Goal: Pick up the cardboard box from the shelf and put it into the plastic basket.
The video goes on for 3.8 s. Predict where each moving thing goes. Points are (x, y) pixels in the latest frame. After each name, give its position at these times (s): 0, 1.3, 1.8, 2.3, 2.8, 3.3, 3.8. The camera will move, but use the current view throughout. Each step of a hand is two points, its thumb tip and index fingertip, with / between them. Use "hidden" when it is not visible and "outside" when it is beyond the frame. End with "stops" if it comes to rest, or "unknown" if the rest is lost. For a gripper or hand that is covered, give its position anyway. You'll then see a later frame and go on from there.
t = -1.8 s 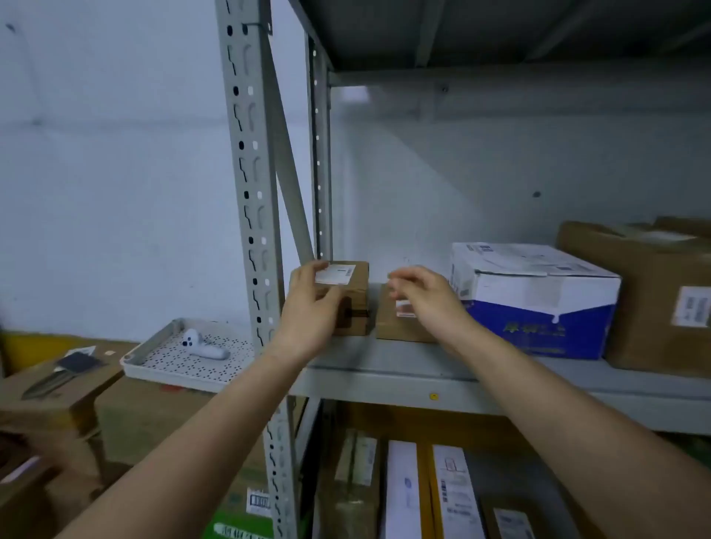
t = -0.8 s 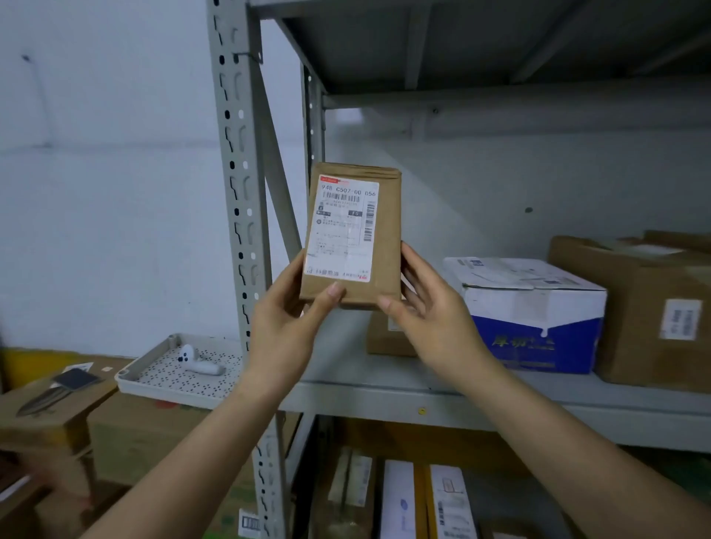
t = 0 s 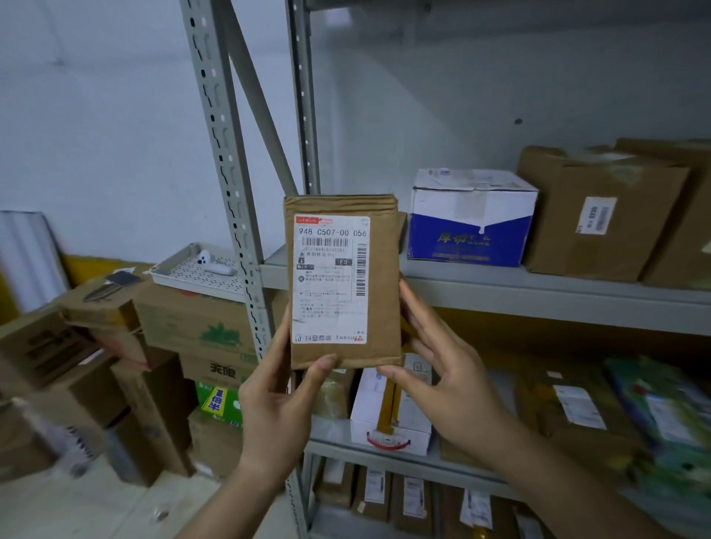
small brown cardboard box: (343, 281) (316, 212) stops
flat cardboard box with red-bordered sticker: (353, 227) (353, 227) (358, 217) (359, 251) (347, 283) (369, 330) (442, 323)
left hand: (328, 360)/(293, 305) (295, 199)/(292, 191) (322, 228)/(327, 222) (333, 267)/(338, 277) (319, 349)/(317, 327) (314, 431)/(316, 387) (385, 408)/(389, 372)
right hand: (382, 369)/(400, 280) (323, 214)/(324, 192) (335, 236)/(355, 215) (336, 288)/(350, 264) (403, 339)/(404, 297) (433, 423)/(444, 362) (504, 417)/(513, 361)

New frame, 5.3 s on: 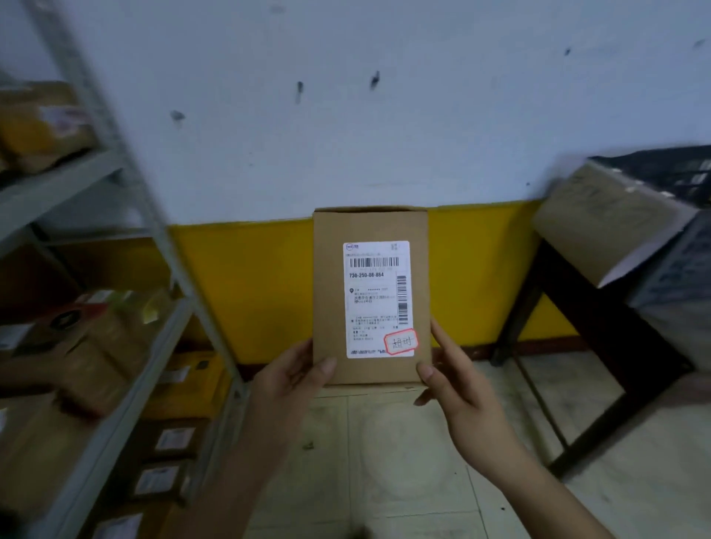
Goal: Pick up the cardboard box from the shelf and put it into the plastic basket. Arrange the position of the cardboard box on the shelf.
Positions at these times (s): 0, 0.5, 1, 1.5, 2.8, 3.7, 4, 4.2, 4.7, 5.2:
flat cardboard box with red-bordered sticker: (372, 296) (495, 191) (604, 125) (671, 130) (671, 152) hidden hidden hidden hidden hidden
left hand: (339, 364)/(329, 339) (458, 221)/(463, 210) (566, 150)/(568, 145) (641, 133)/(647, 136) (647, 138)/(653, 143) (393, 207)/(400, 194) (276, 329)/(272, 306) outside unknown
right hand: (424, 368)/(431, 318) (515, 240)/(532, 212) (615, 160)/(634, 142) (641, 166)/(661, 143) (674, 150)/(668, 154) (425, 165)/(420, 167) (303, 242)/(307, 235) (186, 354)/(184, 355) unknown

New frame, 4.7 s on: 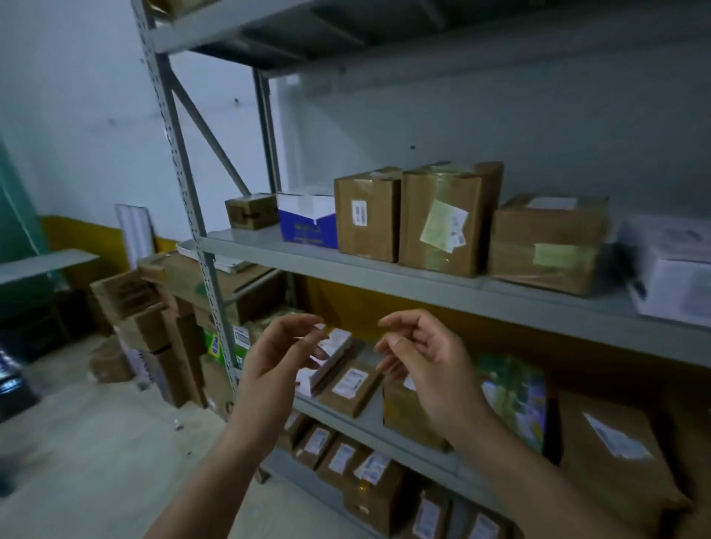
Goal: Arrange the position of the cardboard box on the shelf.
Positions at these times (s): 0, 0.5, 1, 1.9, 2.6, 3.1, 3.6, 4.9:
blue and white carton: (309, 217) (309, 217) (309, 217) (310, 210) (257, 219) (225, 309) (224, 306) (310, 214)
left hand: (312, 335)/(321, 324) (258, 256)/(264, 248) (274, 219)/(270, 208) (281, 224)/(290, 214) (223, 217)/(228, 220) (170, 361)/(182, 326) (172, 360)/(181, 325) (283, 235)/(279, 209)
right hand: (392, 334)/(383, 330) (307, 260)/(307, 241) (294, 229)/(307, 210) (304, 228)/(322, 213) (267, 214)/(275, 225) (222, 355)/(243, 338) (223, 351)/(241, 334) (326, 237)/(331, 238)

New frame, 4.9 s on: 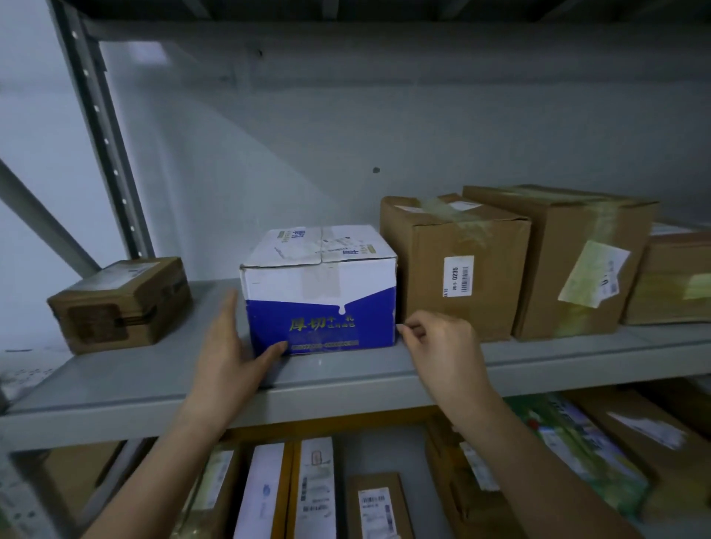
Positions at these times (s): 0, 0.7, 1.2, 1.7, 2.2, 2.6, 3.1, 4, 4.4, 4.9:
taped cardboard box with small barcode sticker: (455, 268) (456, 275) (500, 302) (612, 402) outside outside (555, 365) (462, 270) stops
large cardboard box with yellowish labels: (569, 260) (569, 260) (569, 260) (569, 260) (569, 260) (569, 260) (569, 260) (569, 260) (569, 260) (604, 272)
left hand: (281, 346)/(245, 295) (463, 347)/(427, 312) (515, 355)/(477, 317) outside/(582, 455) outside outside (551, 462)/(502, 377) (435, 333)/(429, 326) (555, 350)/(533, 310) (640, 353)/(565, 314)
right hand: (398, 330)/(403, 329) (524, 339)/(524, 309) (596, 336)/(568, 309) outside outside outside (652, 443)/(658, 358) (506, 325)/(526, 335) (648, 320)/(645, 310) (675, 335)/(659, 303)

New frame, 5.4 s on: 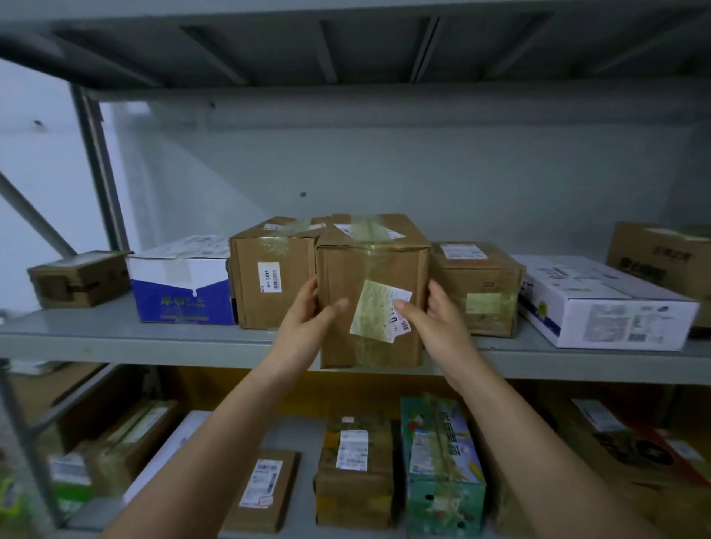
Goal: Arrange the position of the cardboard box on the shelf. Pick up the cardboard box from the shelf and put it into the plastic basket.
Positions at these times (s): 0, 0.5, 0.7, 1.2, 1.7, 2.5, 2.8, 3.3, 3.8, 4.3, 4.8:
large cardboard box with yellowish labels: (372, 291) (376, 356) (380, 407) (376, 428) (381, 360) (372, 293) (374, 278) (367, 270) stops
cardboard box with red stripe and printed text: (477, 288) (477, 288) (477, 288) (477, 288) (477, 288) (477, 288) (477, 288) (477, 288) (464, 288) (495, 307) (517, 440)
left hand: (346, 297)/(321, 273) (357, 460)/(348, 429) (357, 524)/(346, 485) outside/(345, 519) (349, 480)/(343, 441) (339, 345)/(319, 303) (345, 311)/(324, 273) (395, 320)/(391, 304) (466, 320)/(429, 290) (494, 321)/(477, 295) outside/(476, 492)
right hand: (396, 301)/(404, 277) (418, 458)/(425, 413) (422, 525)/(426, 476) outside/(424, 503) (414, 507)/(435, 427) (425, 330)/(424, 327) (407, 314)/(412, 321) (482, 307)/(475, 320) (492, 311)/(510, 280) (559, 318)/(543, 300) outside/(589, 486)

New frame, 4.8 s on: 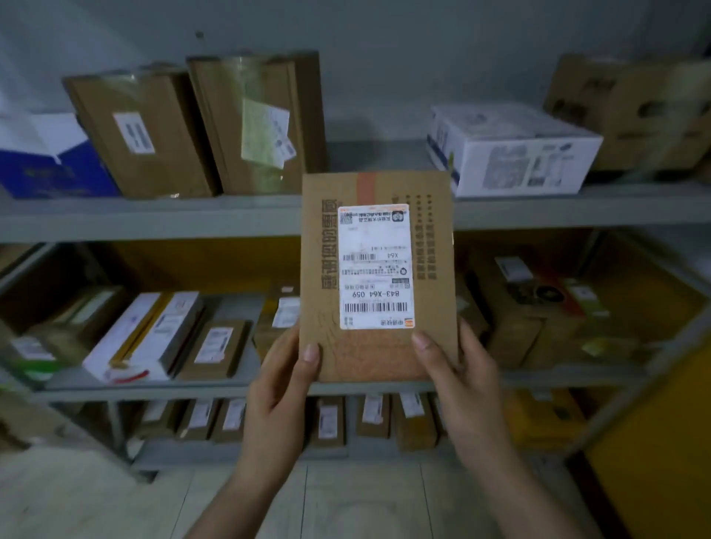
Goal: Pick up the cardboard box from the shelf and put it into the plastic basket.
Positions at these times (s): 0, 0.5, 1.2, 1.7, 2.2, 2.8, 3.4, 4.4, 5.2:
cardboard box with red stripe and printed text: (379, 276) (316, 361) (342, 401) (366, 369) (395, 231) (603, 265) hidden hidden hidden
left hand: (315, 351)/(322, 317) (214, 483)/(227, 422) (237, 322)/(280, 337) (257, 300)/(298, 314) (351, 377)/(318, 287) (541, 359)/(533, 271) unknown
right hand: (416, 344)/(421, 303) (354, 454)/(363, 393) (313, 504)/(319, 452) (350, 460)/(355, 420) (403, 371)/(463, 279) (628, 385)/(691, 327) unknown

